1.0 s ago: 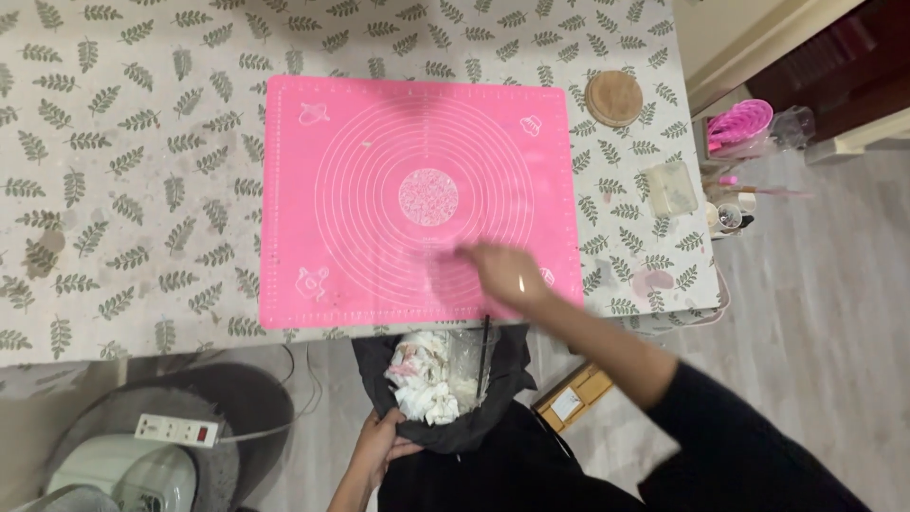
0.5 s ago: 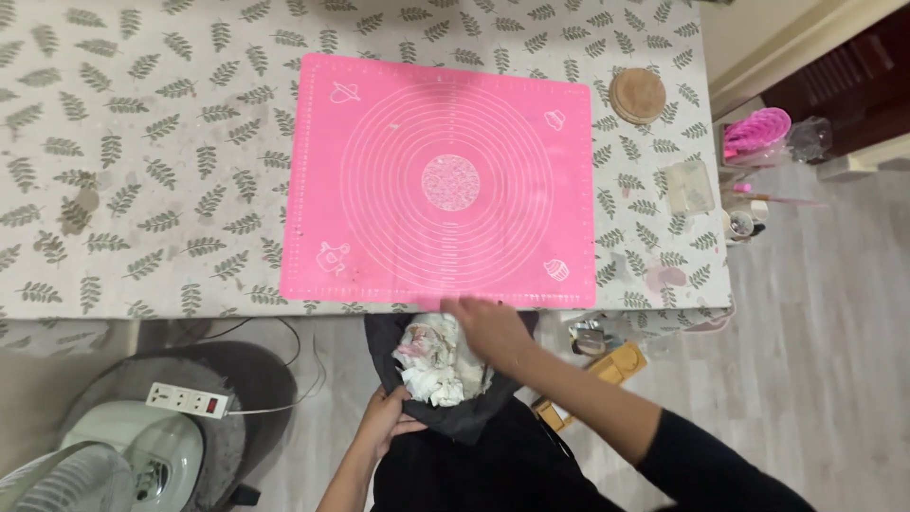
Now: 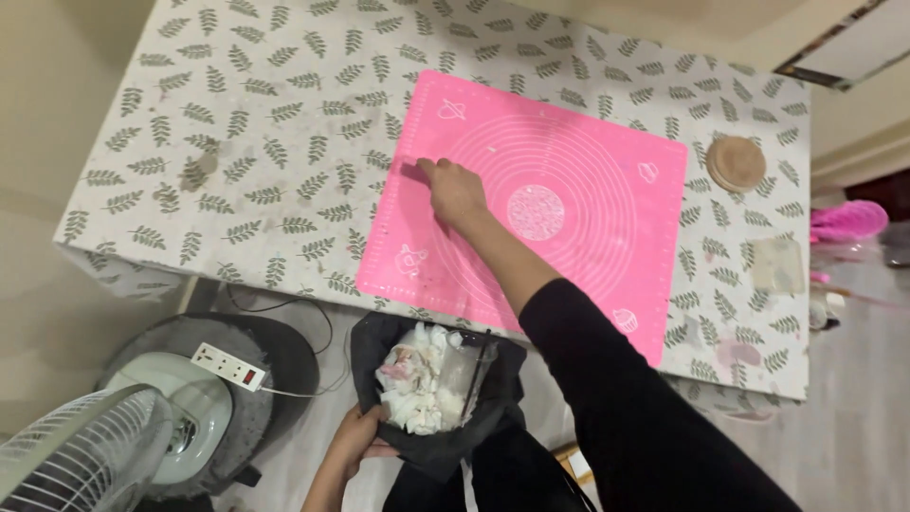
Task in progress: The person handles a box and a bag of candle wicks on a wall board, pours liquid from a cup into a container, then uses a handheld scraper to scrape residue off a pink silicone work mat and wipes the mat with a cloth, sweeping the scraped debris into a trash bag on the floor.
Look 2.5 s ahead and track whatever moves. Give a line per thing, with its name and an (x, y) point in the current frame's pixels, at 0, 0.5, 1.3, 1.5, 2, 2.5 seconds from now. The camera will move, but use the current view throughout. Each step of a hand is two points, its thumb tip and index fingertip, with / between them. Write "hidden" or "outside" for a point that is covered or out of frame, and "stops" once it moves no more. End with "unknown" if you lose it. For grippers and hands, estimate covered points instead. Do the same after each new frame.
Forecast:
small pink scraper: (415, 171) (399, 313) (550, 105) (530, 116) (455, 164) (454, 126)
right hand: (438, 180)/(422, 164) (428, 325)/(407, 314) (561, 135)/(557, 120) (540, 164)/(543, 121) (477, 191)/(443, 158) (471, 142)/(461, 129)

